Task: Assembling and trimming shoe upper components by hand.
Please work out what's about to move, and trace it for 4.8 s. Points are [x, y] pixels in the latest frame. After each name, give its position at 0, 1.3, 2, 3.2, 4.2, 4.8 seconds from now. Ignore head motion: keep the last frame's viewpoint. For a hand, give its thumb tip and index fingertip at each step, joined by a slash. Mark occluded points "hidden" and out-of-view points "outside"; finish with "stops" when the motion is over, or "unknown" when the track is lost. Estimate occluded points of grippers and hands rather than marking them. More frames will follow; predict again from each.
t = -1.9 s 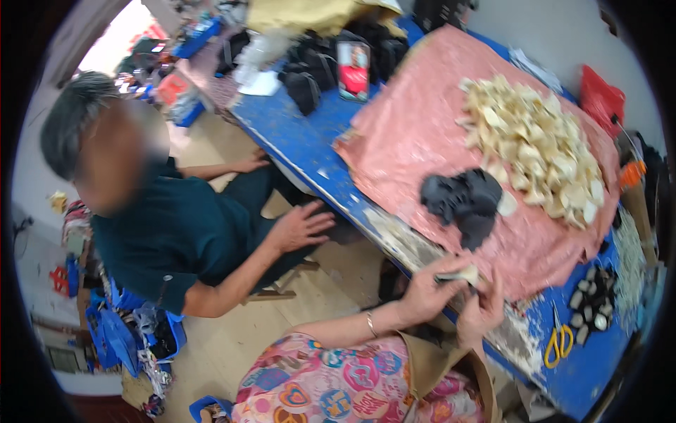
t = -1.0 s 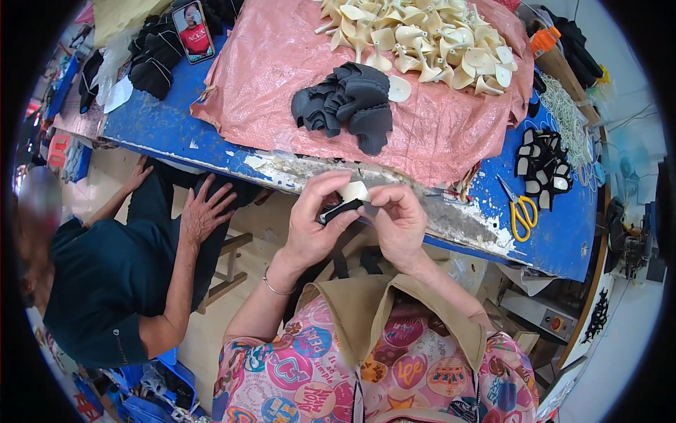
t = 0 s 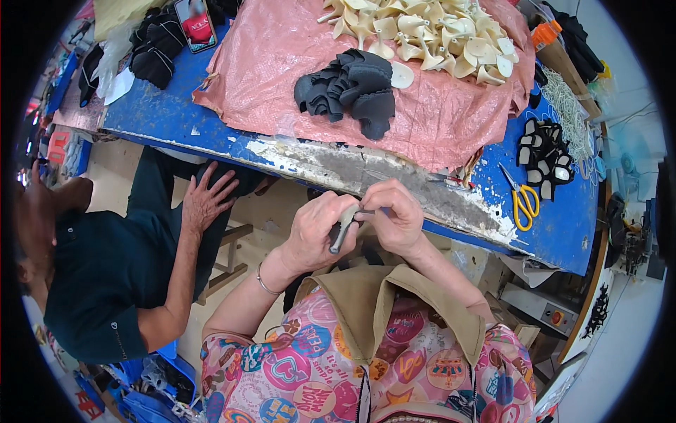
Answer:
cream shoe heel with black fabric cover: [344, 224] [354, 184] [377, 212] [366, 268] [349, 276] [339, 280]
left hand: [350, 220]/[356, 201] [360, 190]/[358, 167] [360, 218]/[362, 198] [361, 274]/[370, 274] [320, 265]/[342, 236] [319, 276]/[322, 259]
right hand: [362, 209]/[370, 204] [380, 174]/[383, 184] [360, 218]/[365, 203] [361, 268]/[351, 270] [343, 285]/[349, 264] [342, 268]/[346, 260]

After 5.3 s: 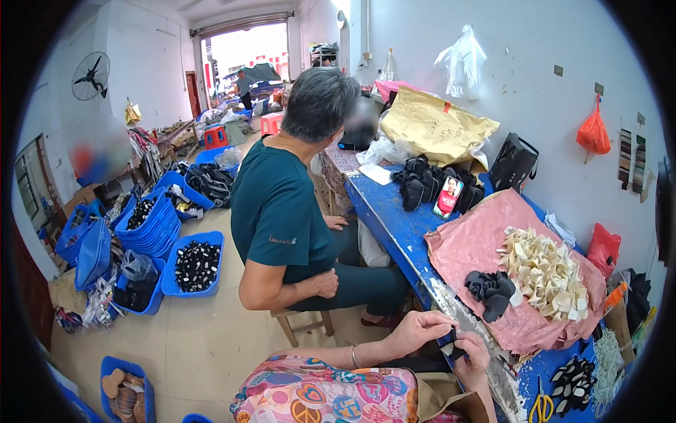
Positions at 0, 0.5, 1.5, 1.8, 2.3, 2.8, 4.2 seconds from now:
cream shoe heel with black fabric cover: [449, 343] [453, 336] [451, 335] [450, 332] [459, 332] [460, 332] [447, 354]
left hand: [446, 330]/[454, 328] [446, 311]/[452, 316] [456, 314]/[455, 335] [457, 312]/[457, 324] [450, 330]/[444, 334] [443, 336]/[439, 335] [447, 358]/[458, 345]
right hand: [458, 350]/[457, 343] [460, 348]/[458, 335] [462, 336]/[455, 329] [457, 337]/[459, 325] [457, 341]/[471, 327] [463, 337]/[472, 325] [465, 359]/[462, 346]

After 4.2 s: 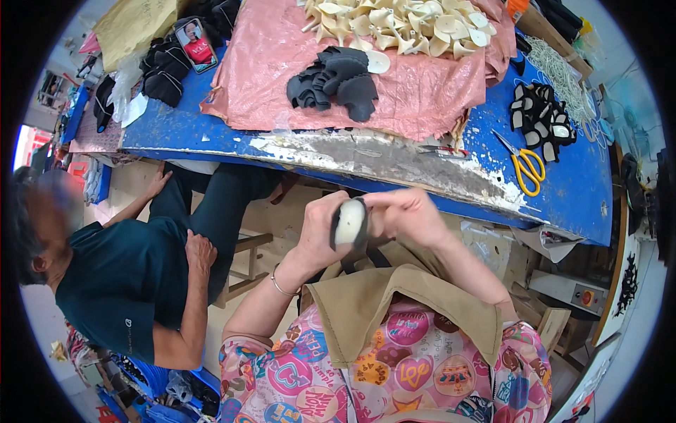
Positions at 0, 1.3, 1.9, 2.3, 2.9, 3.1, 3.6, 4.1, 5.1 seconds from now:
cream shoe heel with black fabric cover: [350, 224] [337, 190] [348, 177] [334, 176] [331, 165] [285, 139] [338, 184] [344, 174] [401, 153]
left hand: [356, 221]/[351, 201] [360, 199]/[347, 163] [376, 198]/[373, 191] [359, 189]/[360, 195] [350, 173]/[338, 173] [314, 146]/[310, 152] [355, 187]/[353, 180] [333, 184]/[331, 194] [358, 192]/[355, 178]
right hand: [378, 211]/[357, 199] [340, 170]/[317, 181] [366, 191]/[362, 185] [357, 203]/[365, 193] [341, 192]/[352, 192] [344, 202]/[357, 209] [356, 178]/[338, 165] [359, 182]/[355, 154] [409, 134]/[403, 138]

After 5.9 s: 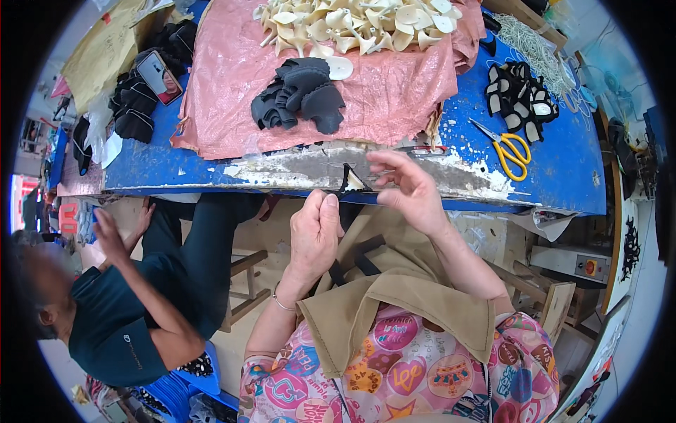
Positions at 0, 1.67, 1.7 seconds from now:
cream shoe heel with black fabric cover: [353, 182] [339, 220] [339, 219]
left hand: [330, 195]/[335, 216] [336, 221]/[331, 204] [336, 222]/[332, 205]
right hand: [378, 189]/[375, 159] [354, 208]/[356, 212] [354, 209]/[356, 213]

